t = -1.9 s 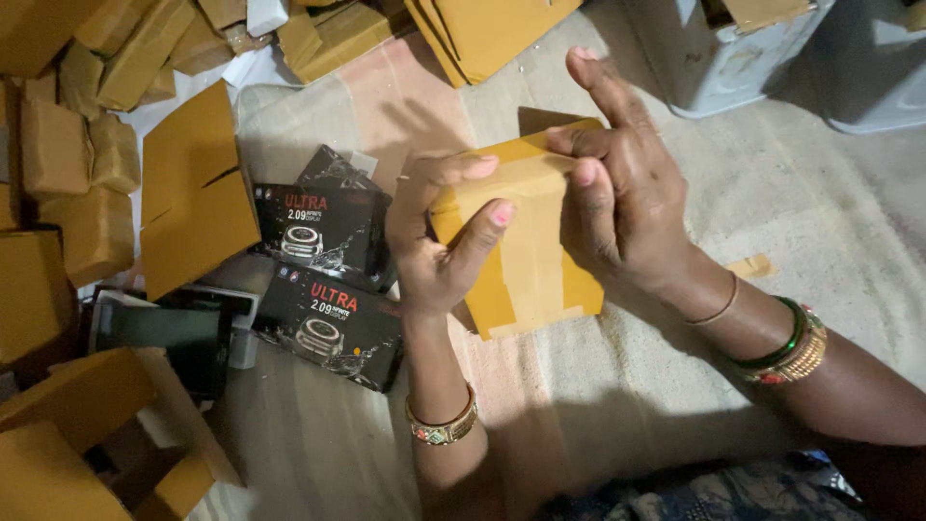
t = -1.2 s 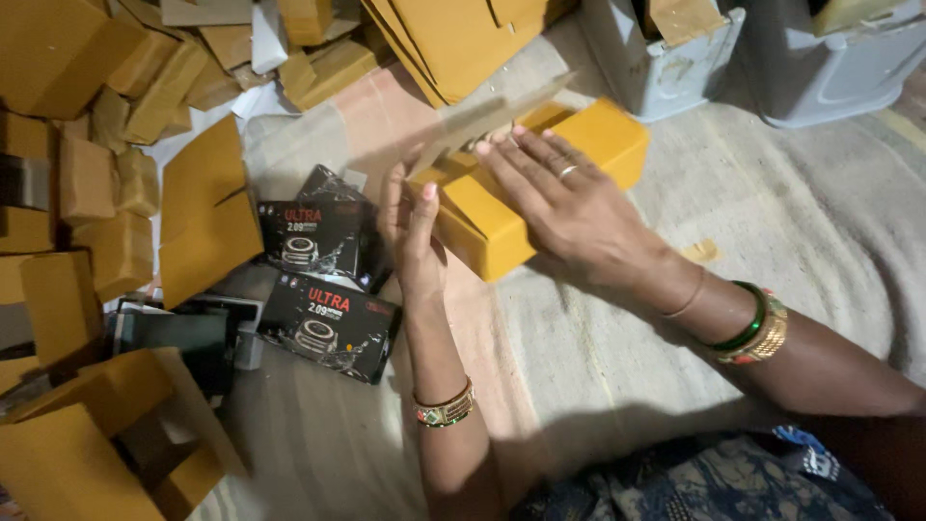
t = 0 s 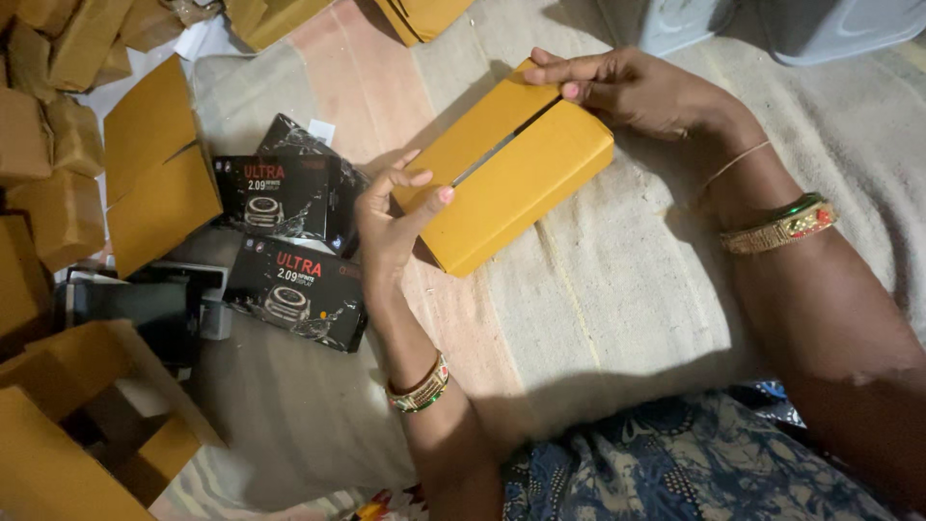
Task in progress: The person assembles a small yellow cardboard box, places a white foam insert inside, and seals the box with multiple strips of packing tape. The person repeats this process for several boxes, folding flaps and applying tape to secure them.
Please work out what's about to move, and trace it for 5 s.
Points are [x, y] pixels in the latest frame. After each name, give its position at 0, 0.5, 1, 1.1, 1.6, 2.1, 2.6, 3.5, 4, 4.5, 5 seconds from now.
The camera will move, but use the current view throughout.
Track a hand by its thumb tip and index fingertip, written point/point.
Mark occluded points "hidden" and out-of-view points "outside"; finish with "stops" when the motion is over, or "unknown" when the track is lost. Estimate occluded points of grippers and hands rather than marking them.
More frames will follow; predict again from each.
small yellow cardboard box: [502, 168] [504, 166] [503, 166] [502, 166] [504, 165] [494, 187] [495, 188] [497, 174] [479, 168] [505, 176] [506, 170]
left hand: [447, 193]/[425, 191] [444, 189]/[426, 200] [431, 202]/[434, 187] [434, 200]/[437, 187] [584, 218]/[471, 125] [512, 124]/[441, 86] [477, 136]/[451, 106] [459, 186]/[444, 144] [427, 171]/[394, 121] [450, 187]/[430, 187] [494, 208]/[452, 162]
right hand: [560, 97]/[530, 84] [551, 106]/[545, 105] [547, 110]/[550, 109] [547, 114]/[551, 113] [540, 115]/[535, 84] [488, 124]/[487, 85] [485, 136]/[486, 110] [464, 152]/[459, 120] [485, 132]/[501, 121] [613, 196]/[595, 194] [542, 132]/[518, 149]

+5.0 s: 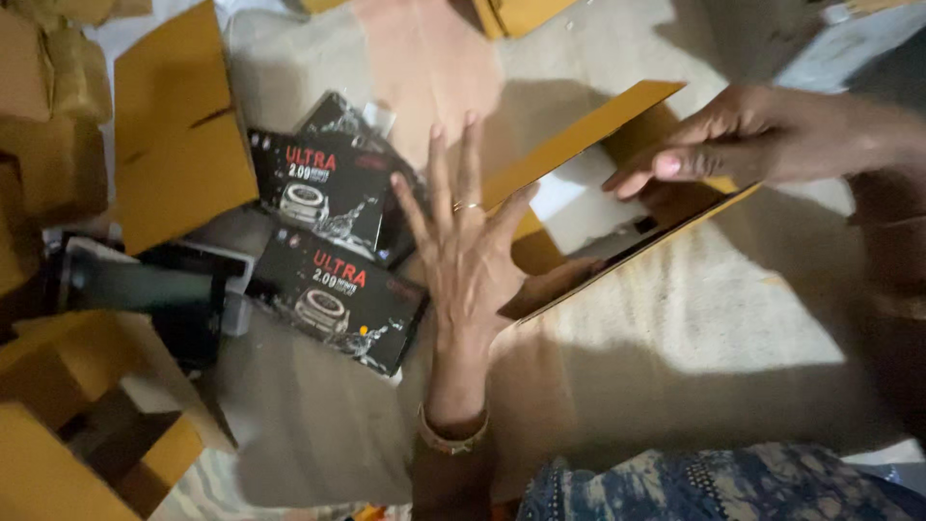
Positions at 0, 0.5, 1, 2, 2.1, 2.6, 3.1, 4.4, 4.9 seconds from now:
small yellow cardboard box: [608, 210] [613, 234] [628, 266] [606, 230] [598, 223] [604, 188] [608, 172] [602, 210] [589, 182]
white foam insert: [586, 203] [586, 203] [548, 217] [550, 181] [555, 195] [546, 194] [548, 196] [562, 224] [684, 128]
left hand: [593, 254]/[542, 189] [582, 264]/[536, 258] [546, 254]/[539, 232] [520, 257]/[522, 223] [514, 261]/[519, 219] [510, 269]/[509, 251] [511, 270]/[514, 233] [478, 263]/[497, 207] [534, 234]/[481, 216]
right hand: [661, 177]/[618, 186] [620, 247]/[553, 179] [599, 275]/[536, 216] [584, 262]/[599, 236] [607, 269]/[629, 248] [580, 261]/[606, 268] [538, 267]/[542, 274] [603, 141]/[620, 167] outside

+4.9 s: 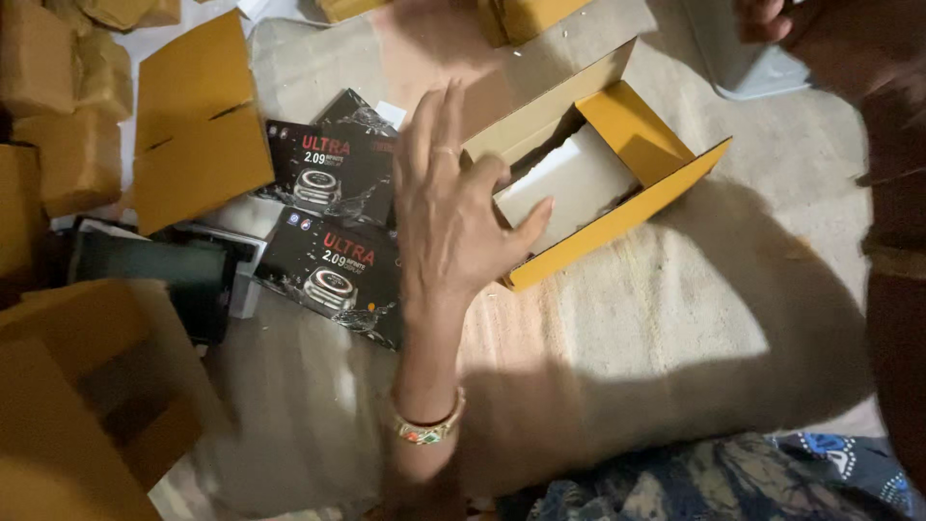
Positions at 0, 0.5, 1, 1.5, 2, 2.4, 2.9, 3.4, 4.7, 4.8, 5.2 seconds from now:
small yellow cardboard box: [586, 174] [531, 213] [538, 213] [574, 194] [585, 192] stops
white foam insert: [668, 101] [759, 32] [734, 22] [720, 2] [597, 0] [503, 19] [515, 15] [509, 12] [408, 36] [411, 35] [469, 79]
narrow white foam offcut: hidden hidden hidden hidden hidden hidden hidden hidden [376, 54] [375, 52] [419, 88]
left hand: [542, 197]/[492, 181] [545, 186]/[557, 172] [589, 187]/[579, 125] [667, 63]/[635, 39] [577, 66]/[561, 38] [495, 56]/[481, 61] [514, 52]/[489, 53] [511, 44]/[491, 42] [396, 49]/[394, 52] [398, 52]/[394, 57] [443, 60]/[360, 43]
right hand: outside outside/[781, 5] [789, 10]/outside [751, 35]/[727, 31] [623, 42]/[612, 16] [519, 50]/[519, 25] [530, 36]/outside [521, 29]/outside [424, 47]/[425, 15] [421, 50]/[423, 14] [543, 50]/[536, 28]

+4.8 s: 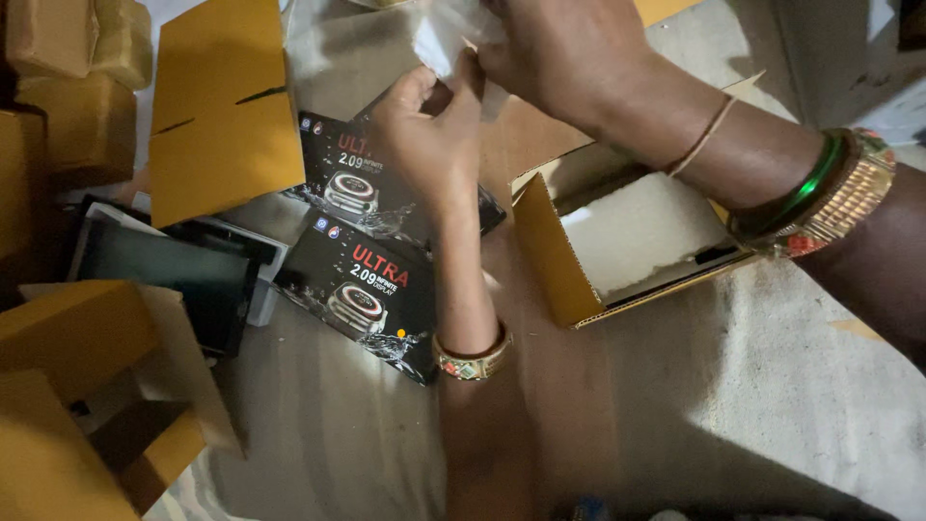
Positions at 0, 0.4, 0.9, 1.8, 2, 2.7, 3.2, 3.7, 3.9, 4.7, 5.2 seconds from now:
small yellow cardboard box: [634, 229] [634, 229] [641, 251] [658, 233] [659, 231] [660, 234] [661, 239] [664, 236] [665, 231] [660, 227] [643, 230]
white foam insert: [482, 41] [547, 103] [644, 196] [570, 273] [570, 271] [574, 287] [582, 299] [577, 284] [576, 292] [578, 290] hidden
narrow white foam offcut: [433, 51] [477, 100] [492, 113] stops
left hand: [465, 59]/[458, 62] [520, 77]/[425, 47] [569, 195]/[541, 178] [563, 199]/[533, 175] [562, 196]/[532, 176] [564, 187]/[542, 173] [564, 196]/[542, 177] [562, 196]/[539, 185] [559, 195]/[536, 182] [565, 210]/[539, 170] [590, 229]/[556, 149]
right hand: [491, 58]/[499, 18] [644, 84]/[636, 53] [659, 187]/[640, 144] [585, 263]/[550, 240] [579, 254]/[542, 241] [566, 247]/[565, 247] [593, 265]/[565, 249] [574, 255]/[549, 238] [588, 295]/[566, 281] [629, 270]/[647, 265] [744, 186]/[729, 175]

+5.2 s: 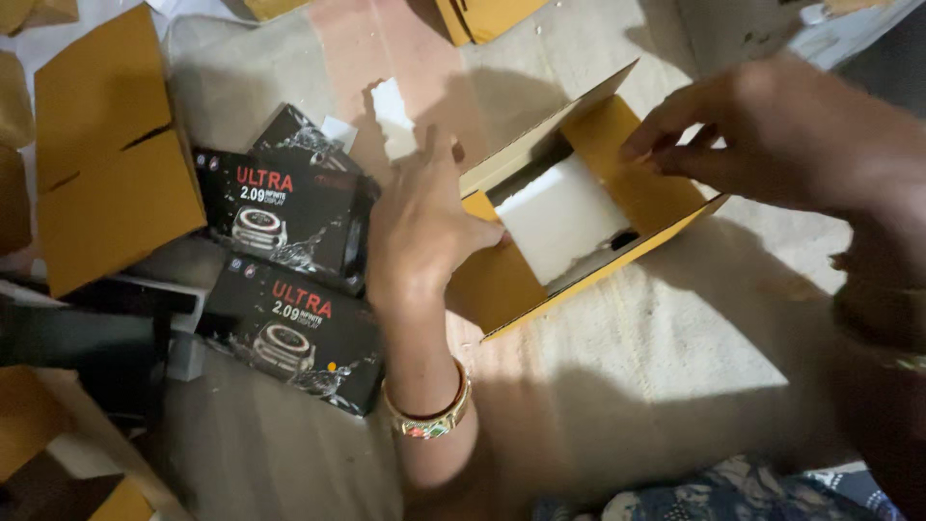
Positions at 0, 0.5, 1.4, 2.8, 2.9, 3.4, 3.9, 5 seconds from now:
small yellow cardboard box: [564, 220] [578, 221] [574, 214] [536, 227] [535, 219] [522, 235] [541, 227] [541, 227]
strip of brown packing tape: hidden hidden hidden hidden hidden outside outside [911, 38]
left hand: [502, 231]/[454, 154] [527, 230]/[479, 198] [509, 263]/[469, 212] [674, 192]/[554, 89] [698, 58]/outside [845, 6]/outside [764, 2]/outside outside
right hand: [641, 168]/[628, 157] [716, 233]/[639, 155] [651, 194]/[614, 137] [623, 274]/[574, 138] [616, 275]/[576, 145] [630, 279]/[596, 171] outside [912, 96]/[924, 86]

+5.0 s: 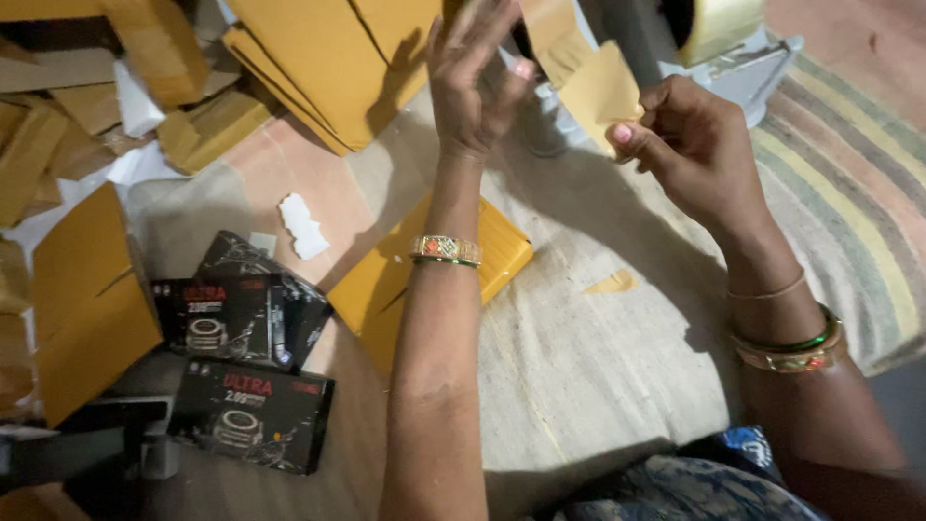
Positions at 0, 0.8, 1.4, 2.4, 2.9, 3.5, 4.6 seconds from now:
small yellow cardboard box: [428, 282] [431, 272] [430, 271] [433, 266] [434, 264] stops
strip of brown packing tape: [600, 95] [409, 154] [441, 239] [447, 234] [448, 233] [442, 245] [449, 228]
left hand: [529, 62]/[516, 5] [421, 230]/[393, 206] [469, 285]/[346, 220] [435, 261]/[352, 218] [427, 268]/[405, 248] [430, 266]/[411, 266] [424, 272]/[403, 242]
right hand: [619, 130]/[629, 121] [435, 177]/[438, 181] [461, 221]/[453, 209] [506, 198]/[512, 160] [460, 202]/[450, 182] [460, 225]/[457, 212] [443, 299]/[437, 237]

